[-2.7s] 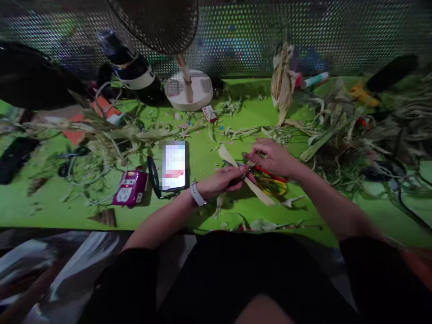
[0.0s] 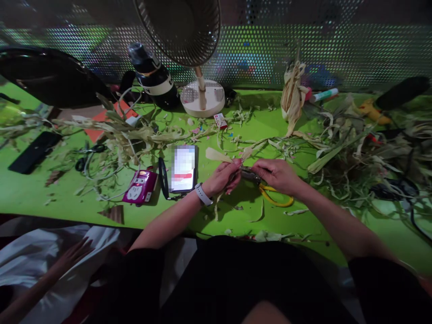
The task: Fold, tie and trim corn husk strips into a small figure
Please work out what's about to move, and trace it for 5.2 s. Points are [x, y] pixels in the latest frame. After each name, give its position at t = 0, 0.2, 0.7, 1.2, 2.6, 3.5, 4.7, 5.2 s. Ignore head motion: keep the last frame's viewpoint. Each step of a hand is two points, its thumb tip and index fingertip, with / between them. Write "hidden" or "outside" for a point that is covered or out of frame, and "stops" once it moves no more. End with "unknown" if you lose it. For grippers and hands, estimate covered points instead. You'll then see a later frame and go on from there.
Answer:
bunch of pale corn husk strips: [240, 165] [247, 170] [247, 183] [255, 176] [249, 175] [247, 176] [236, 155] [246, 163]
left hand: [242, 159]/[234, 180] [251, 171]/[243, 183] [256, 183]/[243, 192] [260, 188]/[264, 181] [257, 172]/[252, 181] [255, 173]/[250, 184] [239, 157]/[239, 156] [250, 162]/[245, 175]
right hand: [251, 169]/[254, 177] [262, 163]/[258, 160] [254, 171]/[257, 173] [247, 171]/[247, 174] [253, 163]/[259, 172] [254, 175]/[254, 181] [242, 177]/[246, 180] [255, 165]/[255, 171]

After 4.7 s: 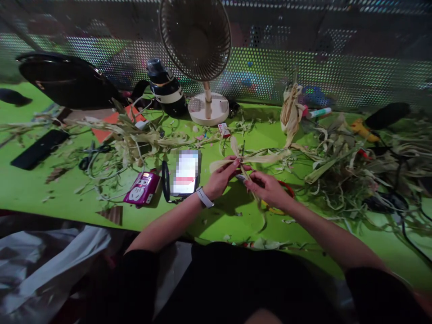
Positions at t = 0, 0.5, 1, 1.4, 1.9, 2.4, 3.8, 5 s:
bunch of pale corn husk strips: [239, 162] [248, 169] [245, 168] [246, 171] [247, 176] [254, 186] [256, 203] [249, 175]
left hand: [242, 163]/[241, 163] [252, 169]/[246, 181] [251, 169]/[247, 169] [249, 168]/[247, 171] [250, 177]/[250, 179] [258, 192]/[258, 197] [263, 209]/[257, 206] [252, 171]/[250, 178]
right hand: [244, 182]/[247, 187] [256, 172]/[256, 178] [253, 179]/[252, 184] [254, 177]/[251, 173] [255, 176]/[256, 176] [255, 174]/[256, 170] [252, 193]/[244, 194] [261, 160]/[256, 166]

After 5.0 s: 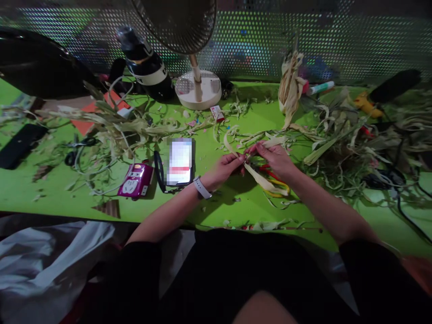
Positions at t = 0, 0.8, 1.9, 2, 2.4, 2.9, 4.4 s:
bunch of pale corn husk strips: [245, 160] [235, 153] [244, 162] [243, 164] [264, 133] [240, 159] [246, 166]
left hand: [248, 156]/[246, 163] [238, 150]/[236, 149] [241, 163]/[239, 166] [240, 167]/[237, 170] [228, 140]/[229, 150] [247, 160]/[242, 171] [244, 165]/[242, 170]
right hand: [257, 144]/[252, 150] [241, 165]/[244, 174] [247, 163]/[249, 164] [246, 165]/[248, 167] [269, 142]/[265, 142] [251, 173]/[241, 173] [254, 162]/[246, 165]

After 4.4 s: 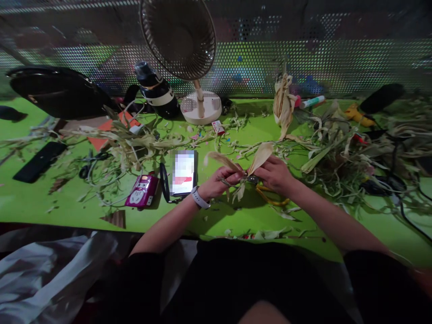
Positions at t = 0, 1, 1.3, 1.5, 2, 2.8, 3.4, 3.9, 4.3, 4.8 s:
bunch of pale corn husk strips: [246, 175] [250, 185] [245, 166] [242, 170] [249, 166] [250, 166] [247, 169] [248, 174] [251, 175] [225, 150]
left hand: [243, 173]/[242, 179] [255, 195]/[251, 190] [244, 168]/[243, 162] [243, 168]/[243, 163] [246, 173]/[244, 165] [247, 171]/[252, 169] [247, 170]/[249, 168] [248, 172]/[247, 181] [254, 174]/[252, 177] [230, 155]/[224, 148]
right hand: [253, 171]/[246, 174] [245, 172]/[248, 175] [258, 153]/[255, 164] [247, 168]/[250, 174] [252, 164]/[253, 168] [248, 165]/[241, 168] [259, 154]/[253, 165] [254, 158]/[252, 170] [256, 153]/[252, 164] [240, 175]/[242, 164]

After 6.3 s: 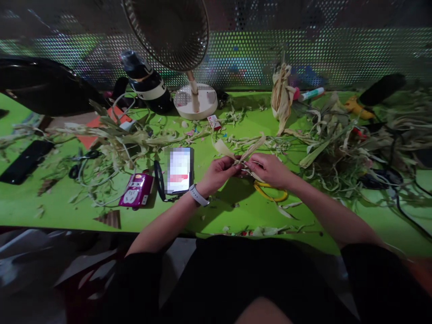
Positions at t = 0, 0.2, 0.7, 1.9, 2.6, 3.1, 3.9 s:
bunch of pale corn husk strips: [240, 161] [235, 158] [230, 155] [247, 161] [234, 154] [241, 161] [245, 157]
left hand: [245, 168]/[243, 164] [239, 161]/[238, 156] [234, 158]/[232, 157] [243, 166]/[240, 158] [233, 153]/[231, 150] [242, 163]/[242, 166] [234, 156]/[234, 159]
right hand: [246, 164]/[250, 170] [246, 158]/[250, 152] [247, 168]/[245, 169] [251, 152]/[252, 160] [242, 163]/[245, 165] [246, 168]/[244, 167] [266, 151]/[258, 144]

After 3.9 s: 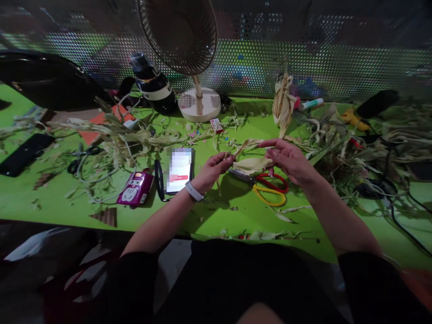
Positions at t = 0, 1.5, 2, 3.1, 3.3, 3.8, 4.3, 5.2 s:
bunch of pale corn husk strips: [246, 160] [246, 173] [246, 171] [251, 178] [254, 183] [257, 190] [258, 193] [246, 172]
left hand: [236, 159]/[235, 162] [247, 175]/[238, 169] [243, 171]/[236, 167] [248, 179]/[243, 174] [251, 185]/[246, 178] [257, 194]/[250, 188] [259, 195]/[258, 196] [250, 171]/[247, 180]
right hand: [268, 155]/[260, 148] [248, 172]/[244, 159] [252, 170]/[246, 154] [255, 163]/[255, 161] [249, 164]/[259, 177] [246, 159]/[256, 170] [247, 153]/[254, 168] [251, 159]/[251, 168]

